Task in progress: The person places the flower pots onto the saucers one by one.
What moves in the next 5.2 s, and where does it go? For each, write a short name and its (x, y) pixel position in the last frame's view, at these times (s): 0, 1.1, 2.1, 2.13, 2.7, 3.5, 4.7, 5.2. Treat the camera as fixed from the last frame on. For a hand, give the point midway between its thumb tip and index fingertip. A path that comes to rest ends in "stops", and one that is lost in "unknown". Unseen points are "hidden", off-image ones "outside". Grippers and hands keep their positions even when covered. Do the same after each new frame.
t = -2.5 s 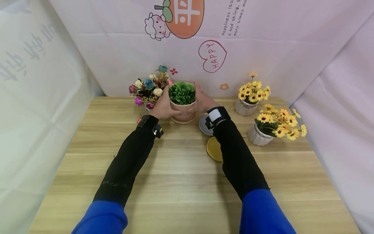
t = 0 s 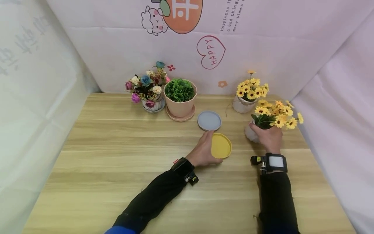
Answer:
yellow saucer: (219, 146) (218, 147) (205, 149) (204, 149) (195, 151) hidden (180, 150) (180, 149)
ribbed white pot of yellow daisies: (266, 124) (265, 124) (265, 123) (265, 123) (265, 123) (265, 123) (250, 123) (243, 124)
left hand: (221, 145) (219, 145) (206, 147) (206, 148) (196, 149) unknown
right hand: (264, 120) (264, 119) (264, 119) (263, 119) (263, 118) (264, 118) (249, 119) (242, 119)

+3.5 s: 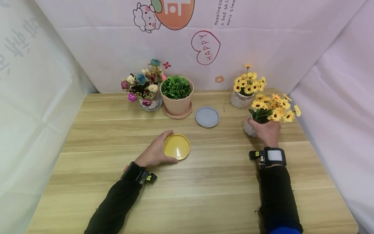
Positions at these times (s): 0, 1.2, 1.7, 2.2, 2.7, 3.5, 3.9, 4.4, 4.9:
ribbed white pot of yellow daisies: (263, 118) (248, 118) (241, 119) (234, 121) (226, 123) (216, 126) (210, 128) (205, 131) (202, 126)
right hand: (262, 113) (247, 114) (240, 114) (231, 116) (223, 120) (212, 125) (206, 127) (200, 130) (195, 124)

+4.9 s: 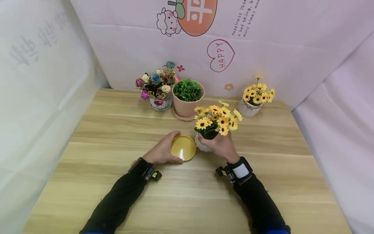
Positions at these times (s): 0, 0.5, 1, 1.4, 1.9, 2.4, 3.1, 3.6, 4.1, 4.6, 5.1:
yellow saucer: (183, 148) (182, 149) (181, 156) (181, 157) (182, 157) (185, 157) (171, 150) hidden hidden hidden hidden
ribbed white pot of yellow daisies: (212, 129) (193, 129) (185, 134) (183, 136) (185, 137) (188, 139) (173, 131) (165, 123) (159, 115) (155, 109) (154, 107)
left hand: (185, 146) (186, 146) (188, 148) (187, 148) (187, 145) (185, 146) (173, 139) (165, 132) (161, 124) (157, 117) (155, 114)
right hand: (206, 127) (189, 128) (180, 134) (177, 138) (180, 141) (186, 150) (173, 143) (164, 134) (160, 128) (158, 123) (157, 118)

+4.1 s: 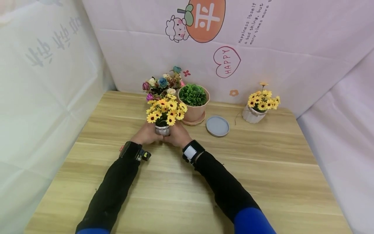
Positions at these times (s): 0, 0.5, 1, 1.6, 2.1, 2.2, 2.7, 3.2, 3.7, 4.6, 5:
blue-gray saucer: (217, 126) (217, 126) (217, 126) (217, 126) (217, 126) (217, 126) (217, 126) (217, 125) (216, 126) (212, 137) (208, 143)
ribbed white pot of yellow daisies: (164, 118) (161, 112) stops
left hand: (166, 127) (162, 120) (161, 117) (160, 133) (190, 143) (196, 141) (212, 128) (220, 126) (220, 126) (213, 138) (209, 144)
right hand: (165, 130) (163, 126) (162, 120) (185, 130) (236, 129) (246, 126) (262, 107) (258, 103) unknown

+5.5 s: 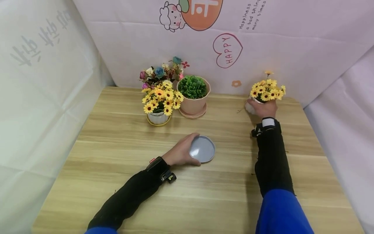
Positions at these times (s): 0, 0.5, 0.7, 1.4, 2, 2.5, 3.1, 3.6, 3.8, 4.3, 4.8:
blue-gray saucer: (202, 149) (195, 154) stops
white pot of yellow daisies with twine: (262, 97) (262, 97) (261, 98) (257, 102) (254, 105) (251, 108) (248, 112) (242, 116) (240, 117) (233, 121) (227, 125)
left hand: (204, 148) (198, 154) stops

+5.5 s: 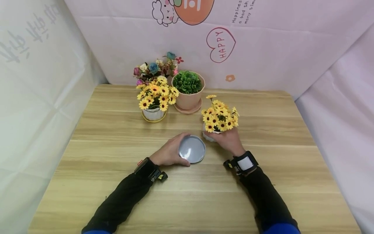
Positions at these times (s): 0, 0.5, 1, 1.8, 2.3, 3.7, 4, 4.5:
blue-gray saucer: (192, 149) (192, 149) (192, 149) (189, 156) (189, 156) (195, 156) (197, 153) (202, 146)
white pot of yellow daisies with twine: (217, 124) (217, 123) (211, 126) (195, 140) (194, 141) (197, 140) (200, 136) (204, 129)
left hand: (194, 149) (194, 149) (194, 149) (196, 149) (195, 149) (196, 147) (198, 145) (204, 139)
right hand: (214, 121) (214, 120) (205, 124) (190, 139) (189, 141) (198, 148) (200, 145) (204, 139)

